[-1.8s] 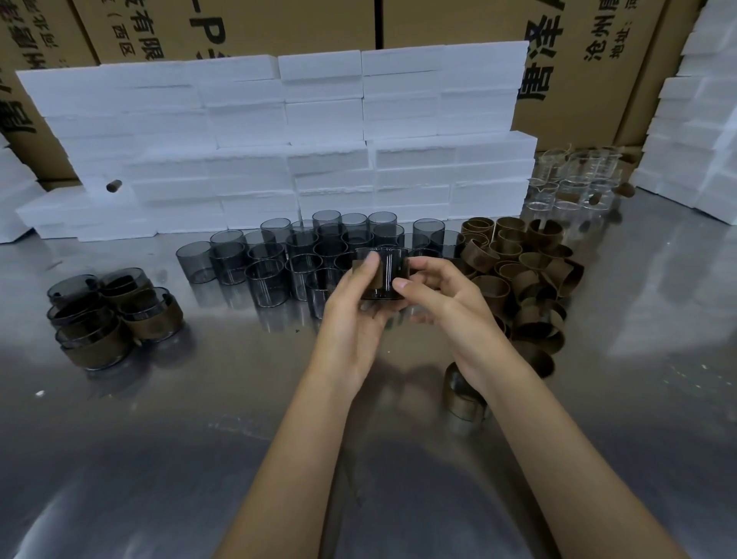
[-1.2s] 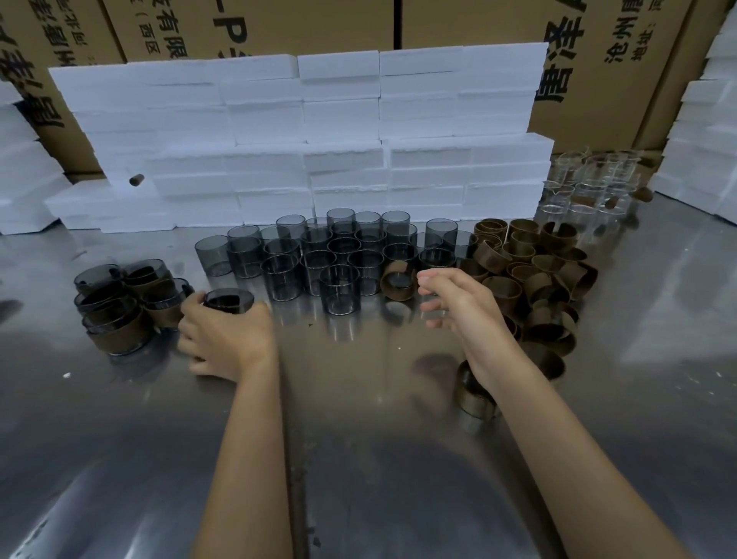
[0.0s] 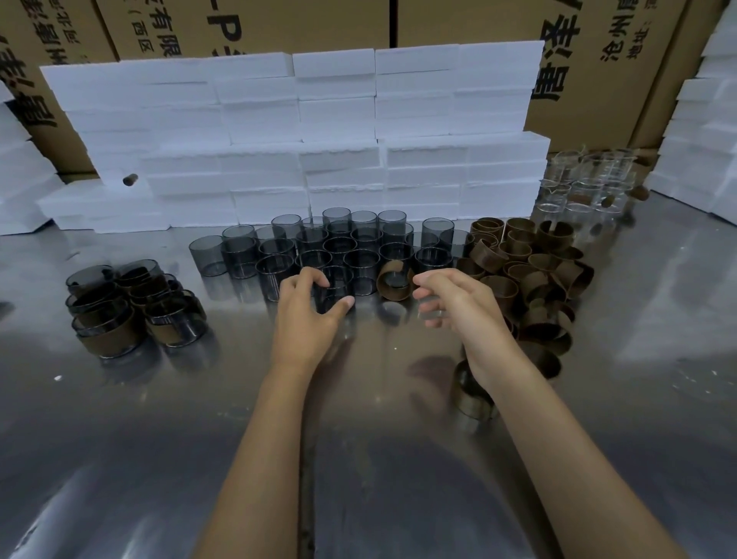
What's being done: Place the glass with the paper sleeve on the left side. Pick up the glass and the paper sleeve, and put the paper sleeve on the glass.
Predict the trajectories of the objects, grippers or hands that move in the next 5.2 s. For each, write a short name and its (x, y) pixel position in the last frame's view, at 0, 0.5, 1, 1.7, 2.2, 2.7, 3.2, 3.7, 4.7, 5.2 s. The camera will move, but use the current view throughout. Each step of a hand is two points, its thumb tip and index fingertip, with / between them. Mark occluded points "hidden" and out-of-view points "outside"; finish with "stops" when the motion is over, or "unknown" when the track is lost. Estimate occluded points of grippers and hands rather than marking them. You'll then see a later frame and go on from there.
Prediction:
smoky ribbed glass: (330, 289) (415, 282) (417, 276) (422, 278) (421, 273) (420, 270) (417, 277) (417, 278) (406, 277) (400, 278)
left hand: (349, 296)/(329, 289) (406, 274)/(395, 267) (398, 264)/(416, 274) (410, 259)/(422, 289) (403, 262)/(413, 264) (414, 265)/(415, 259) (407, 254)/(424, 266) (395, 260)/(406, 263) (418, 290)/(391, 256) (377, 271)/(384, 255)
right hand: (421, 278)/(414, 281) (405, 256)/(393, 269) (451, 251)/(411, 275) (450, 244)/(413, 277) (451, 236)/(409, 264) (455, 247)/(404, 274) (408, 255)/(396, 263) (452, 257)/(416, 272) (431, 262)/(405, 264) (423, 265)/(400, 275)

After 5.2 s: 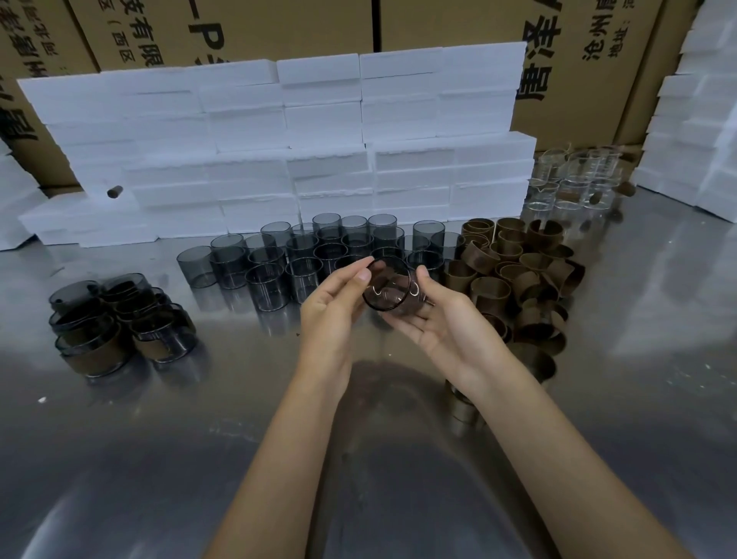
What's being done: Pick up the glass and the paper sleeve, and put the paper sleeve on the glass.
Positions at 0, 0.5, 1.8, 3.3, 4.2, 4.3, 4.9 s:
smoky ribbed glass: (390, 285) (396, 275) (329, 285) (380, 302) (399, 292) stops
brown paper sleeve: hidden hidden (387, 284) (387, 296) (400, 291) stops
left hand: (368, 278)/(374, 262) (399, 276)/(375, 244) (322, 264)/(330, 267) (399, 280)/(390, 276) (406, 280)/(399, 263) (405, 281)/(398, 265) (406, 292)/(398, 265)
right hand: (414, 270)/(391, 281) (415, 261)/(395, 273) (433, 310)/(424, 271) (412, 286)/(399, 276) (407, 249)/(377, 269) (410, 249)/(379, 271) (425, 250)/(392, 271)

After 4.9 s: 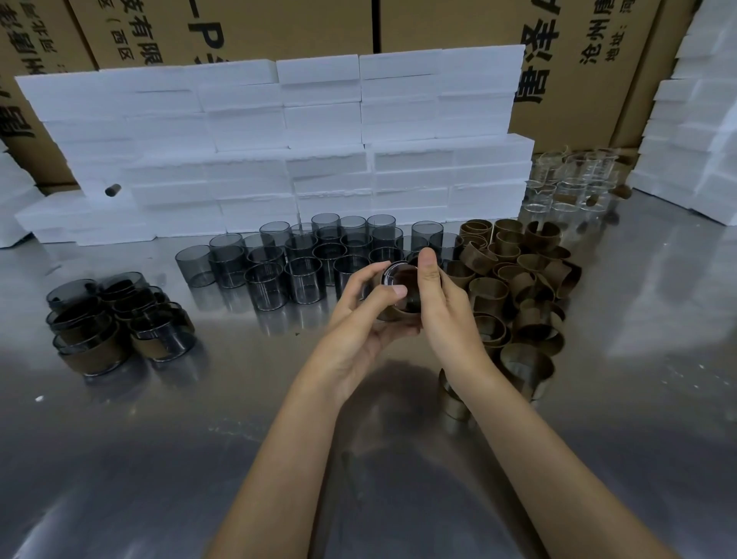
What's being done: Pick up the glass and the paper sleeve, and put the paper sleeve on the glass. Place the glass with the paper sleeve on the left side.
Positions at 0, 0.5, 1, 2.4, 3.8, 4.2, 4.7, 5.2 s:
smoky ribbed glass: (402, 289) (405, 288) (401, 286) (406, 335) (394, 261) (395, 269) (375, 281) (258, 319)
brown paper sleeve: (402, 293) (403, 295) (399, 288) (404, 320) (394, 259) (395, 267) (374, 281) (300, 312)
left hand: (406, 292)/(398, 265) (406, 286)/(402, 275) (363, 257)/(407, 287) (377, 256)/(380, 314) (377, 271)/(384, 260) (375, 279)/(372, 258) (391, 278)/(362, 262) (281, 318)/(241, 299)
right hand: (425, 251)/(392, 271) (429, 255)/(399, 273) (419, 251)/(405, 259) (396, 270)/(405, 301) (409, 270)/(392, 261) (404, 277)/(407, 259) (394, 286)/(400, 271) (404, 291)/(400, 289)

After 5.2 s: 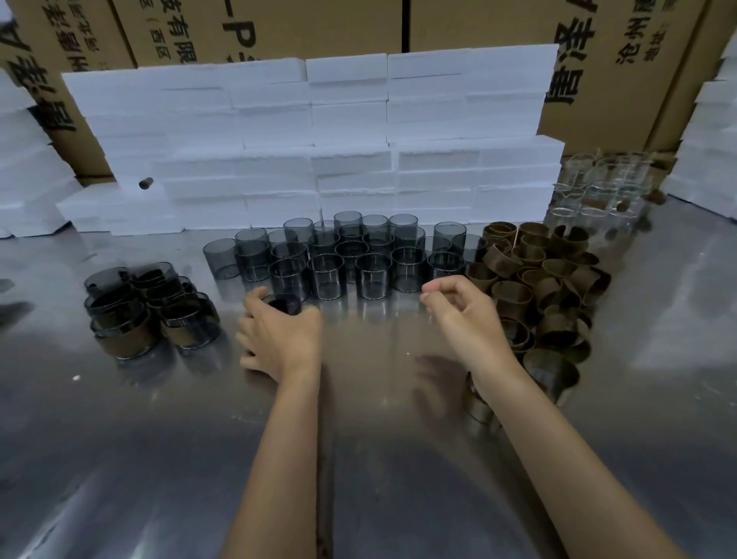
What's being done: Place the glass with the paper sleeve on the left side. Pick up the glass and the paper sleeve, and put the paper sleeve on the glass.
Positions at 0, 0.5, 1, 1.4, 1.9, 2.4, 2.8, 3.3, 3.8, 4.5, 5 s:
smoky glass with brown paper sleeve: (190, 320) (190, 320) (152, 329) (144, 329) stops
smoky ribbed glass: (282, 312) (255, 322) (201, 317) (198, 307) stops
brown paper sleeve: (323, 307) (254, 332) (200, 327) (199, 315) stops
smoky ribbed glass: (222, 259) (222, 259) (222, 259) (222, 259) (226, 254) (307, 171) (461, 283) (443, 279) (455, 275) (431, 280) (437, 279)
smoky glass with brown paper sleeve: (126, 331) (126, 331) (97, 340) (88, 340) stops
left hand: (303, 312)/(265, 293) (310, 296)/(318, 298) (253, 308)/(242, 294) (252, 281)/(241, 254) (226, 262)/(219, 254) (282, 156)/(295, 166) (442, 247)/(448, 268) (409, 256)/(405, 268) (451, 250)/(463, 267) (402, 264)/(410, 272) (424, 245)/(459, 280)
right hand: (426, 291)/(422, 289) (432, 291)/(424, 290) (435, 291)/(427, 291) (428, 295)/(419, 297) (422, 297)/(413, 302) (427, 277)/(419, 287) (462, 245)/(418, 256) (473, 263)/(439, 273) (455, 248)/(445, 257) (467, 267)/(436, 274) (441, 255)/(422, 271)

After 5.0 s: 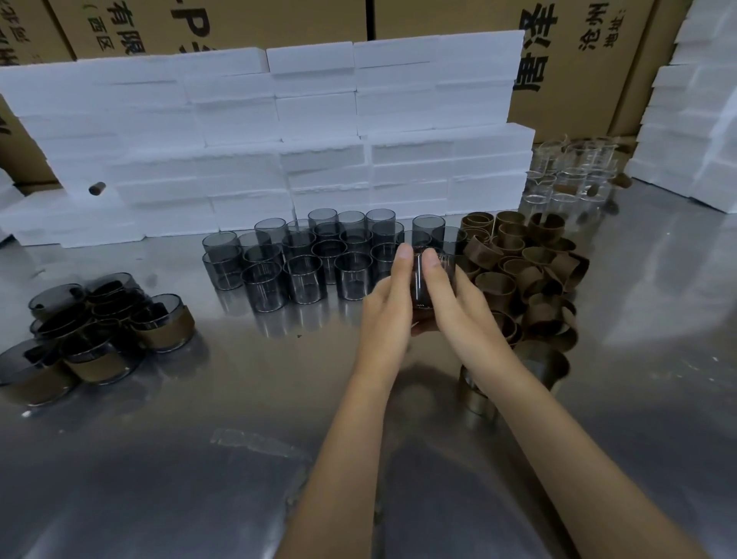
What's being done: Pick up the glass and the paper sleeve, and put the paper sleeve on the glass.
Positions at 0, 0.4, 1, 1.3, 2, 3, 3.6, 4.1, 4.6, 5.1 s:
smoky ribbed glass: (426, 280) (424, 284) (426, 267) (426, 269) (415, 284) (415, 261) (426, 277) (409, 284) (405, 283) (396, 277)
brown paper sleeve: (494, 292) (494, 292) (494, 292) (494, 292) (494, 292) hidden hidden (496, 300) (488, 287) (416, 260)
left hand: (408, 243)/(446, 276) (390, 254)/(400, 269) (417, 247)/(443, 263) (426, 263)/(435, 249) (433, 264)/(413, 260) (399, 248)/(392, 218) (413, 252)/(425, 257) (392, 258)/(398, 271) (387, 260)/(388, 258) (385, 245)/(386, 254)
right hand: (427, 253)/(406, 270) (451, 257)/(423, 257) (443, 242)/(403, 270) (452, 251)/(415, 252) (440, 267)/(414, 267) (443, 254)/(428, 255) (445, 254)/(423, 274) (481, 295)/(490, 304) (484, 282)/(471, 284) (422, 272)/(415, 272)

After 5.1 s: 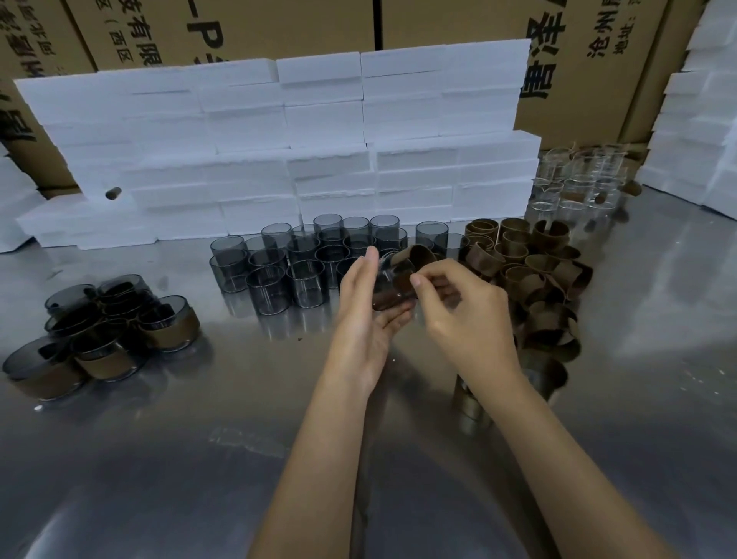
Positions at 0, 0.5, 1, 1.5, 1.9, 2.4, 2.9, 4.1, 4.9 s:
smoky ribbed glass: (391, 282) (396, 288) (430, 289) (436, 285) (400, 315) (428, 334) (428, 334) (413, 328) (429, 286)
brown paper sleeve: (412, 266) (420, 285) (432, 291) (434, 291) (401, 314) (428, 326) (428, 323) (429, 325) (435, 287)
left hand: (381, 251)/(385, 259) (427, 284)/(394, 260) (438, 277)/(427, 262) (427, 255)/(442, 272) (377, 270)/(390, 293) (409, 276)/(422, 305) (403, 268)/(403, 314) (357, 232)/(396, 298) (419, 257)/(417, 261)
right hand: (417, 278)/(411, 278) (439, 272)/(419, 268) (441, 242)/(411, 266) (460, 240)/(438, 272) (403, 277)/(398, 276) (427, 271)/(422, 295) (432, 272)/(439, 302) (416, 273)/(381, 292) (448, 255)/(419, 262)

